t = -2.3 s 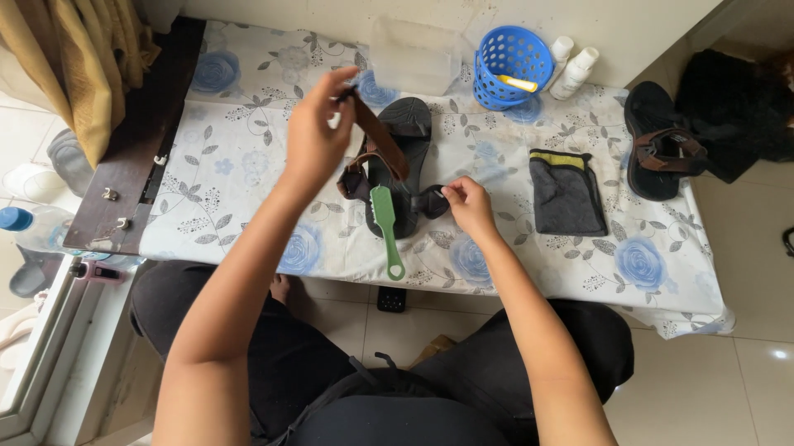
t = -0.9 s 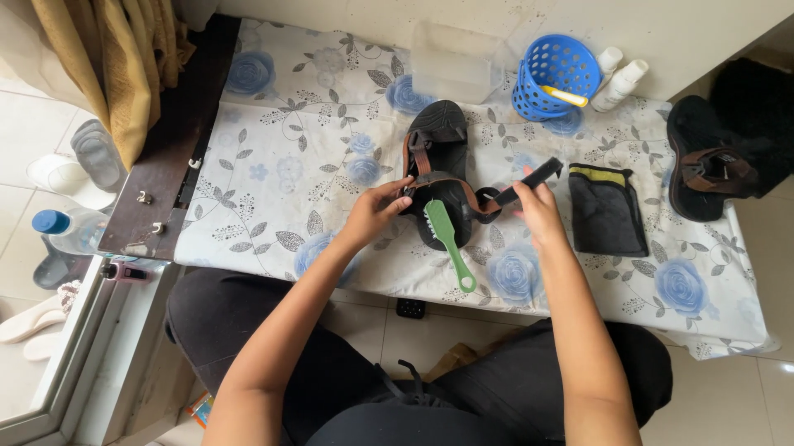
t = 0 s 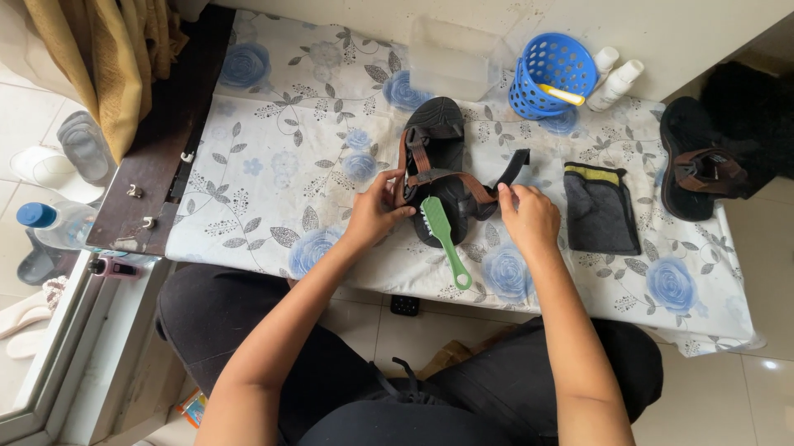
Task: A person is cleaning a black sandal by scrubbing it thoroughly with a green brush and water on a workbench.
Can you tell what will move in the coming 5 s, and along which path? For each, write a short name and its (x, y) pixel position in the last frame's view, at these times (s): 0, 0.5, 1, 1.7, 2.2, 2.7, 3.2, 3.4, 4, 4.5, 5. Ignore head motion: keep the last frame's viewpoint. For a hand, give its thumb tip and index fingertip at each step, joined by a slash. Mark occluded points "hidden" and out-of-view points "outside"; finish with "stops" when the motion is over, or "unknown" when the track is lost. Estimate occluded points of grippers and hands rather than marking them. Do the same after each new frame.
black sandal with brown straps: (437, 171) (439, 172) (432, 173) (427, 172) (427, 173) (424, 173) (423, 176) (423, 175) (429, 181) (427, 180) (421, 179)
green scrub brush: (444, 239) (444, 239) (444, 239) (451, 229) (461, 222) (449, 216) (454, 238) stops
left hand: (415, 214)/(402, 175) (407, 207)/(404, 173) (415, 210)/(395, 163) (407, 196)/(397, 180) (394, 205)/(400, 188) (402, 198)/(403, 190) (394, 195)/(400, 190) (391, 196)/(396, 189) (398, 180)/(398, 192) (397, 181)/(398, 177) (388, 166)/(389, 180)
right hand: (502, 188)/(511, 195) (500, 187)/(512, 189) (442, 217)/(445, 191) (433, 223)/(443, 202) (442, 217)/(454, 198) (434, 218)/(438, 202) (405, 180)/(403, 173) (403, 181)/(410, 183) (414, 184)/(419, 183) (412, 180)/(432, 161) (413, 176)/(422, 166)

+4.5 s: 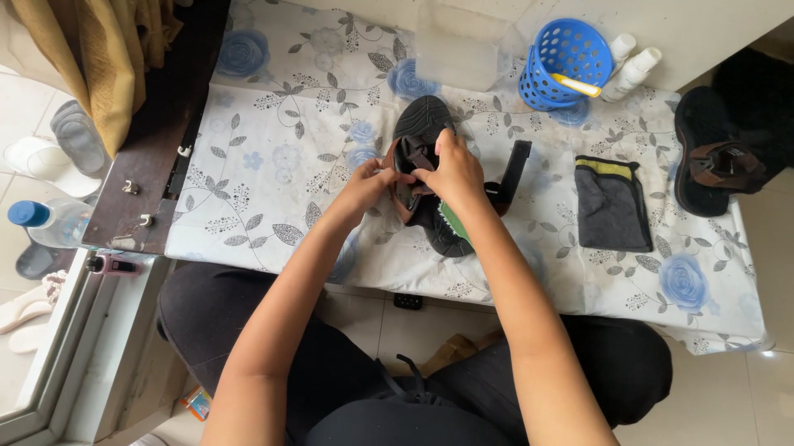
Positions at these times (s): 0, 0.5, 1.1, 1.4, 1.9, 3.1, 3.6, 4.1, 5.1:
left hand: (404, 176)/(404, 172) (393, 160)/(394, 175) (382, 144)/(382, 136) (346, 140)/(337, 124) (376, 228)/(348, 183) (435, 232)/(423, 197) (416, 233)/(426, 212) (397, 234)/(410, 186) (420, 227)/(410, 201)
right hand: (418, 175)/(439, 154) (419, 170)/(429, 160) (414, 168)/(429, 147) (414, 166)/(436, 151) (434, 180)/(434, 165) (571, 225)/(545, 233) (471, 299)/(465, 301) (383, 340)/(384, 329) (456, 213)/(451, 189)

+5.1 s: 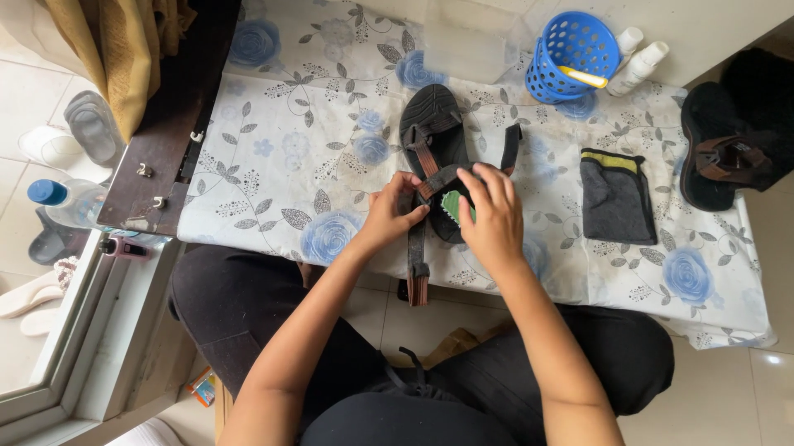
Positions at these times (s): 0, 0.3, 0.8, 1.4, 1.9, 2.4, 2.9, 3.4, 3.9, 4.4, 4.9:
black sandal with brown straps: (442, 164) (441, 162) (443, 160) (445, 160) (445, 159) (445, 159) (445, 160) (449, 159) (448, 157) (452, 158) (465, 159)
green scrub brush: (462, 214) (462, 214) (462, 214) (462, 214) (462, 214) (462, 214) (462, 214) (489, 213) (525, 212) (532, 185) (495, 206)
left hand: (428, 211)/(419, 185) (432, 212)/(420, 184) (439, 216)/(422, 185) (421, 212)/(427, 178) (436, 210)/(435, 188) (437, 207)/(439, 190) (439, 209)/(437, 194) (427, 209)/(426, 186) (421, 204)/(423, 175) (419, 204)/(426, 168) (422, 168)/(416, 160)
right hand: (464, 195)/(459, 171) (436, 196)/(426, 171) (440, 189)/(438, 176) (465, 182)/(458, 166) (447, 217)/(448, 208) (469, 198)/(465, 194) (463, 188)/(481, 177) (467, 224)/(470, 193) (512, 221)/(522, 201) (521, 190)/(527, 181) (487, 211)/(495, 193)

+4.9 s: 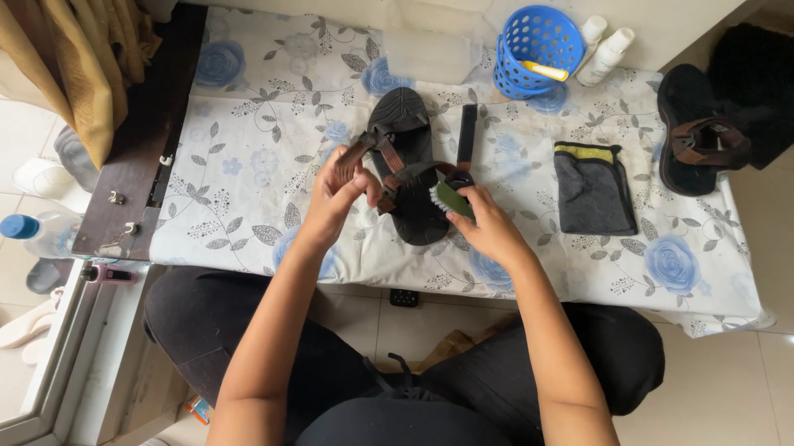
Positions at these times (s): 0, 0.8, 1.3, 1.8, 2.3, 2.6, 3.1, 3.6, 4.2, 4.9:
green scrub brush: (462, 208) (445, 228) (500, 182) (497, 192) stops
left hand: (366, 179)/(362, 171) (401, 135)/(400, 133) (431, 135)/(415, 105) (430, 105)/(422, 104) (420, 98)/(410, 102) (353, 69)/(356, 83) (336, 138)/(327, 141) (385, 136)/(375, 119) (395, 129)/(387, 113) (370, 130)/(362, 141)
right hand: (450, 214)/(459, 195) (434, 240)/(436, 217) (482, 177)/(501, 168) (419, 134)/(429, 119) (417, 131)/(419, 123) (411, 131)/(407, 123) (396, 136)/(404, 122) (402, 130)/(406, 134) (424, 109)/(426, 115) (380, 137)/(376, 130)

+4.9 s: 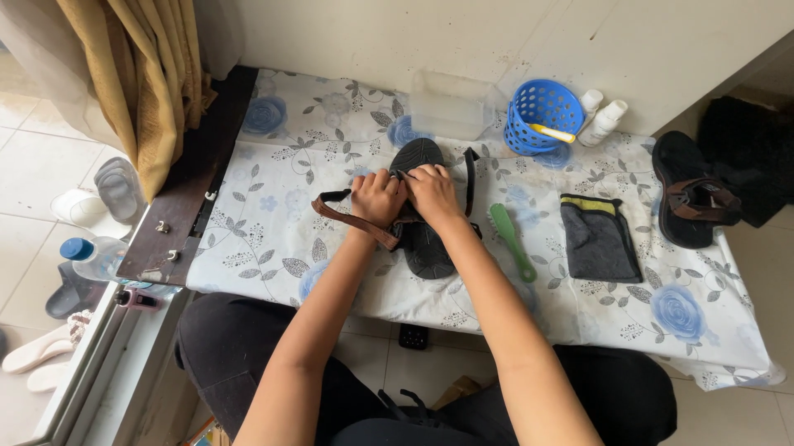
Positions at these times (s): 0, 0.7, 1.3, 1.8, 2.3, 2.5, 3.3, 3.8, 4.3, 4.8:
left hand: (401, 181)/(393, 190) (387, 181)/(380, 187) (388, 172)/(384, 185) (409, 175)/(390, 182) (405, 172)/(398, 178) (395, 174)/(388, 179) (412, 174)/(401, 174) (410, 164)/(395, 167) (400, 167)/(391, 166) (386, 164)/(383, 171)
right hand: (406, 186)/(403, 180) (408, 182)/(409, 168) (410, 188)/(407, 179) (419, 179)/(432, 165) (418, 173)/(425, 167) (410, 187)/(411, 180) (416, 193)/(413, 184) (418, 193)/(417, 185) (422, 191)/(424, 186) (419, 185)/(418, 183)

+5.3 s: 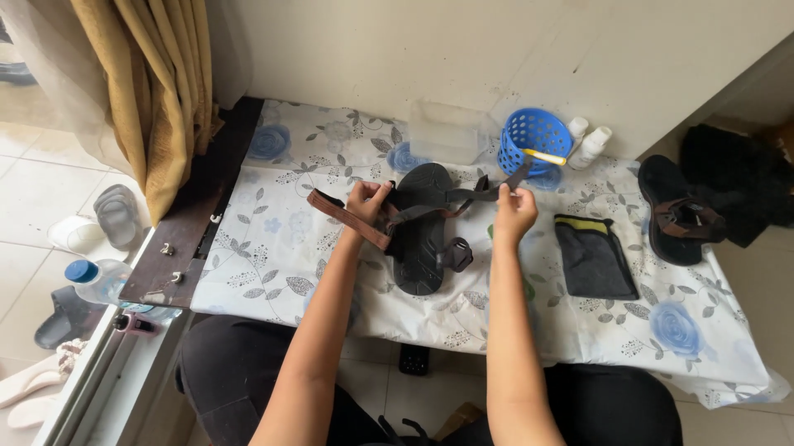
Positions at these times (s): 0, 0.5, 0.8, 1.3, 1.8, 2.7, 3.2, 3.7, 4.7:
green scrub brush: (527, 285) (527, 285) (538, 266) (557, 266) (565, 256) (534, 227) (406, 187) (405, 186) (436, 250)
left hand: (388, 182)/(377, 189) (288, 191)/(293, 177) (292, 179)/(280, 151) (402, 214)/(410, 199) (343, 198)/(345, 205) (363, 247)/(381, 221) (388, 250)/(376, 215) (387, 255)/(361, 211) (385, 267)/(362, 214)
right hand: (504, 187)/(510, 191) (495, 209)/(516, 187) (507, 259)/(530, 241) (518, 265)/(525, 258) (531, 257)/(525, 265) (518, 246)/(523, 233) (416, 214)/(413, 196) (420, 220)/(420, 193) (455, 278)/(449, 246)

